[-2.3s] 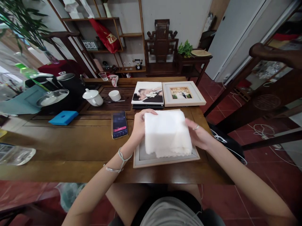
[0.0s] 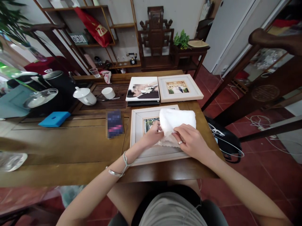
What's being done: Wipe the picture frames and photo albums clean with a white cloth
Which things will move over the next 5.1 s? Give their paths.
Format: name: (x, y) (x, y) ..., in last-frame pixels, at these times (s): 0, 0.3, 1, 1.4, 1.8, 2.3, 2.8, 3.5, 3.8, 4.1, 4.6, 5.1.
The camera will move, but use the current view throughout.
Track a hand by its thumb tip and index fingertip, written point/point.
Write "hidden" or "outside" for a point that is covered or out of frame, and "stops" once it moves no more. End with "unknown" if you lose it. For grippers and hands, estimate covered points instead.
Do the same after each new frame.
white cloth: (177, 126) (177, 125) (177, 129) (176, 130) (190, 130) (192, 122) (187, 118) (180, 113) (181, 116) (180, 115) (176, 109) (171, 143)
left hand: (166, 135)/(164, 126) (166, 133)/(166, 127) (167, 137)/(165, 136) (168, 134)/(162, 124) (183, 137)/(183, 125) (137, 135)/(135, 127) (138, 123)/(140, 117) (139, 125)/(142, 115) (138, 126)/(143, 116) (138, 126)/(146, 119) (140, 125)/(144, 118) (138, 128)/(143, 118)
right hand: (175, 134)/(172, 137) (171, 137)/(169, 140) (194, 140)/(198, 130) (188, 132)/(192, 133) (194, 128)/(192, 123) (200, 133)/(197, 133) (191, 132)/(182, 128) (180, 124)/(175, 121) (180, 128)/(177, 128) (179, 127)/(177, 129) (176, 120)/(171, 118) (179, 158)/(169, 159)

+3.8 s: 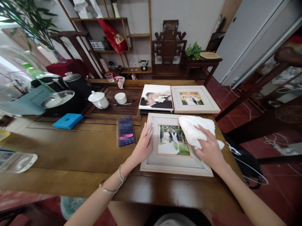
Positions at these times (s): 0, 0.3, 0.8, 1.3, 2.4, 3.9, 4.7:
white cloth: (198, 131) (198, 131) (193, 123) (188, 162) (197, 122) (165, 167) (193, 119)
right hand: (197, 145)/(193, 145) (196, 144)/(193, 145) (193, 135)/(186, 132) (198, 182)/(185, 181) (195, 133)/(186, 127) (150, 185)/(151, 181) (190, 131)/(183, 127)

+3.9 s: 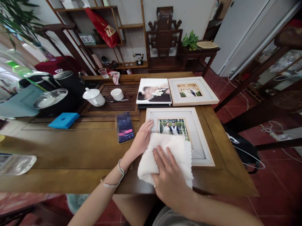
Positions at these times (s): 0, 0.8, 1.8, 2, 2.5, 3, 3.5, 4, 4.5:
white cloth: (166, 159) (192, 111) (175, 128) (176, 158) (169, 132) (186, 121) (169, 116) (199, 114) (191, 136)
left hand: (151, 130)/(157, 123) (153, 132)/(157, 123) (151, 132)/(157, 121) (150, 132)/(157, 121) (150, 132)/(154, 120) (159, 141)/(160, 126) (156, 136)/(160, 129) (154, 135)/(160, 125) (154, 135)/(161, 126)
right hand: (152, 177)/(153, 173) (189, 122)/(182, 119) (171, 144)/(166, 141) (179, 181)/(170, 177) (166, 150)/(159, 147) (191, 126)/(184, 127) (175, 128)/(166, 129) (210, 118)/(201, 120) (198, 152)/(187, 153)

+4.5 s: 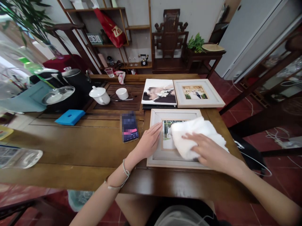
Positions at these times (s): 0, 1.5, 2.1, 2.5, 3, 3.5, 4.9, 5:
white cloth: (196, 138) (197, 116) (196, 144) (191, 123) (193, 146) (187, 130) (208, 168) (220, 153)
right hand: (203, 155)/(192, 155) (194, 128)/(187, 124) (196, 154)/(196, 163) (188, 136)/(181, 134) (193, 157)/(187, 159) (182, 147)/(175, 144) (204, 185)/(194, 183) (218, 166)/(204, 164)

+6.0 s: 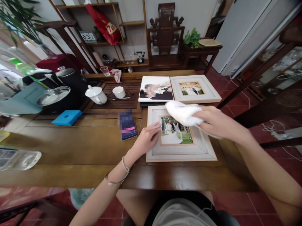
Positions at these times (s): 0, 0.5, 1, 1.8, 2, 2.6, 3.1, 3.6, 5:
white cloth: (186, 114) (173, 114) (186, 145) (192, 157) (221, 124) (224, 97) (197, 118) (199, 118) (199, 142)
left hand: (159, 133)/(165, 129) (159, 133)/(167, 132) (156, 132)/(163, 124) (160, 130)/(163, 124) (160, 131)/(163, 125) (159, 131)/(163, 126) (159, 131)/(164, 126) (159, 132)/(164, 126) (152, 133)/(163, 124)
right hand: (201, 119)/(187, 122) (178, 126)/(170, 126) (202, 152)/(186, 153) (204, 166)/(191, 172) (235, 121)/(221, 120) (232, 106)/(223, 104) (207, 132)/(201, 132) (203, 132)/(198, 131) (203, 157)/(191, 154)

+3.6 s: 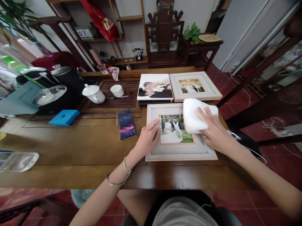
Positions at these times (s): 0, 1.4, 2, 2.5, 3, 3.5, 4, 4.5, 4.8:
white cloth: (199, 116) (200, 141) (194, 110) (200, 139) (197, 128) (198, 117) (195, 146) (189, 110) (184, 123)
left hand: (159, 131)/(163, 125) (151, 132)/(163, 123) (151, 133)/(163, 123) (151, 133)/(162, 124) (151, 133)/(162, 123) (151, 134)/(162, 124) stops
right hand: (204, 131)/(198, 130) (204, 156)/(192, 154) (197, 124)/(186, 120) (207, 155)/(198, 155) (196, 146)/(186, 142) (198, 131)/(190, 128) (196, 165)/(187, 162) (186, 124)/(176, 118) (185, 138)/(172, 134)

